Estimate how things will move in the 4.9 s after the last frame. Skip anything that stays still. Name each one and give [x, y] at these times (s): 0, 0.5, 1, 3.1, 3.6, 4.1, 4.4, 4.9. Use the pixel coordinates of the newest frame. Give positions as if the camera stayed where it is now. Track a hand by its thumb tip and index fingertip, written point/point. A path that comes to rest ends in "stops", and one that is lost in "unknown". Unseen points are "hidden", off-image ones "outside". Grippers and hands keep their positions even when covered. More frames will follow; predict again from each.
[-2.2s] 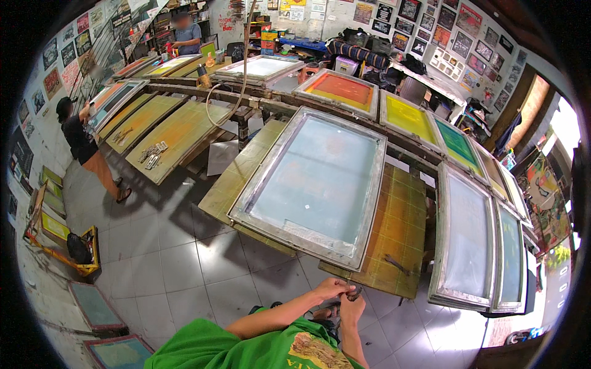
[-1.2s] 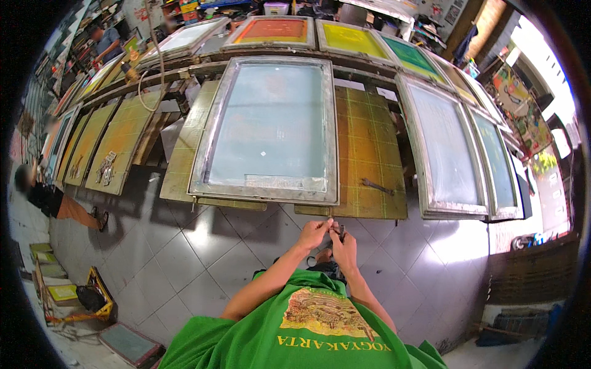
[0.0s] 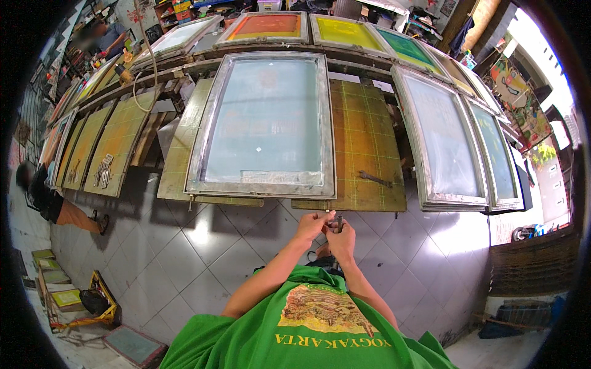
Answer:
Y-shaped socket wrench: [335, 224] [338, 224] [337, 225] [331, 239] [322, 241] [277, 250] [296, 247] [314, 256]
long metal bolt: [328, 208] [330, 207] [330, 208] [323, 224] [301, 229] [252, 251] [193, 235] [113, 171]
right hand: [325, 225]/[332, 227] [328, 224]/[332, 228] [327, 227]/[332, 230] [324, 234]/[325, 241] [311, 244]/[314, 245] [268, 257]/[273, 254] [290, 253]/[301, 249] [311, 245]/[316, 245]

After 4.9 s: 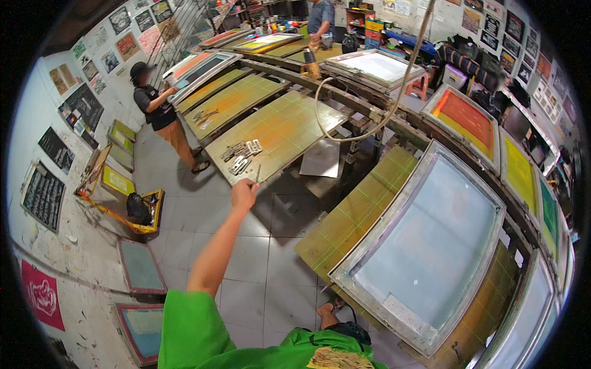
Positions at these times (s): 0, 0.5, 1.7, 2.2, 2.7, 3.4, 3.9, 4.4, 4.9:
Y-shaped socket wrench: [366, 361] [367, 366] [315, 300] [305, 308] [303, 306] [300, 310] [301, 308] stops
long metal bolt: [258, 173] [254, 157] [256, 163] stops
left hand: [257, 183]/[253, 184] [254, 163]/[247, 162] [295, 273]/[296, 269] [296, 276]/[298, 275] [308, 282]/[311, 280] unknown
right hand: [370, 349]/[372, 349] [365, 362]/[365, 362] [319, 297]/[307, 293] [323, 296]/[307, 287] [323, 294]/[307, 292] [319, 292]/[307, 296] [312, 288]/[309, 290] [323, 297]/[316, 294] [312, 298]/[313, 297]

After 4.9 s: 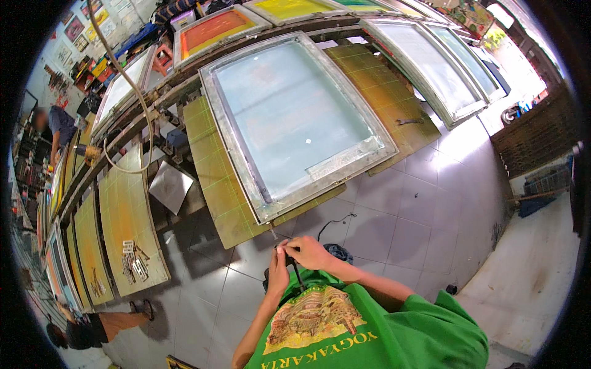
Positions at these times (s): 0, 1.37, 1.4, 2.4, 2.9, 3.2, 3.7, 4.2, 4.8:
Y-shaped socket wrench: [292, 261] [293, 254] [295, 252] [292, 251] [292, 252] [291, 254] [295, 249] [288, 251] [291, 248]
flat metal spanner: [409, 122] [417, 125] [424, 126] [285, 218] [279, 218] [276, 217] [274, 217] [272, 215] [270, 222]
long metal bolt: [273, 232] [279, 232] [282, 231] [276, 227] [276, 227] [277, 226] [278, 220] stops
left hand: [279, 247]/[287, 243] [283, 241]/[298, 245] [284, 241]/[300, 245] [281, 236]/[295, 243] [282, 236]/[295, 243] [281, 234]/[293, 243] [279, 229]/[295, 239] [275, 231]/[292, 242] [275, 225]/[288, 241]
right hand: [285, 250]/[286, 249] [421, 131]/[425, 127] [423, 132]/[426, 128] [297, 220]/[296, 215] [290, 217]/[291, 212] [290, 214]/[288, 211] [277, 217]/[274, 211] [281, 191]/[272, 185] [280, 189]/[272, 195]

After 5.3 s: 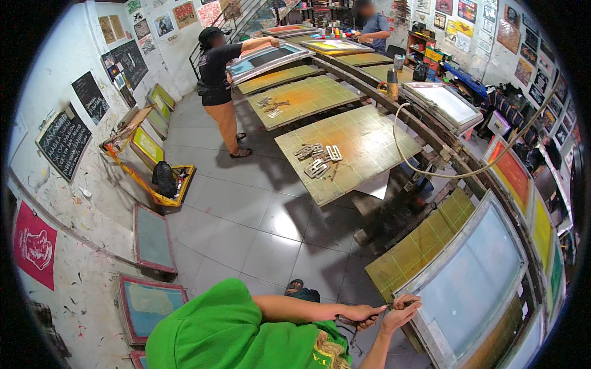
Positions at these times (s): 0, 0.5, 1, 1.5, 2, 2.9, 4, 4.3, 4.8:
Y-shaped socket wrench: [364, 318] [358, 320] [357, 320] [361, 320] [360, 321] hidden [363, 320] [362, 297] [377, 305]
flat metal spanner: [396, 305] [403, 303] [413, 310] [405, 309] [404, 307] hidden hidden outside outside
left hand: [386, 305]/[371, 317] [383, 304]/[368, 317] [384, 306]/[369, 317] [384, 306]/[368, 317] [385, 304]/[369, 317] [379, 318]/[368, 324] [385, 318]/[368, 327] [376, 304]/[366, 307] [389, 308]/[379, 303]
right hand: [421, 303]/[408, 301] [423, 304]/[414, 310] [426, 315]/[415, 318] [417, 308]/[406, 313] [418, 311]/[417, 304] [365, 277]/[375, 278] outside [464, 361]/[466, 364] [378, 317]/[373, 321]

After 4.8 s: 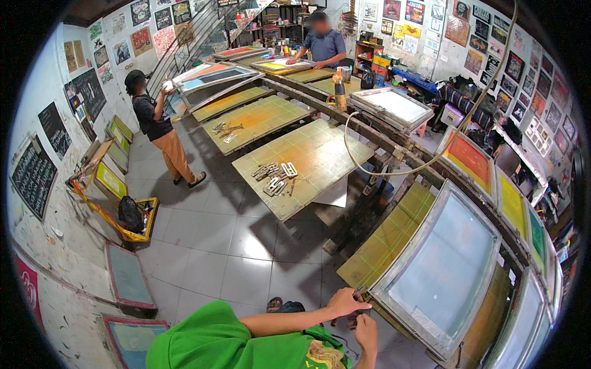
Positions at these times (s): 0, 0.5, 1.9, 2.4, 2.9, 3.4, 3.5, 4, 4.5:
right hand: [360, 316]/[356, 321] [365, 307]/[353, 308] [357, 308]/[355, 306] [360, 308]/[354, 308] [359, 308]/[352, 306] [354, 309]/[354, 311] stops

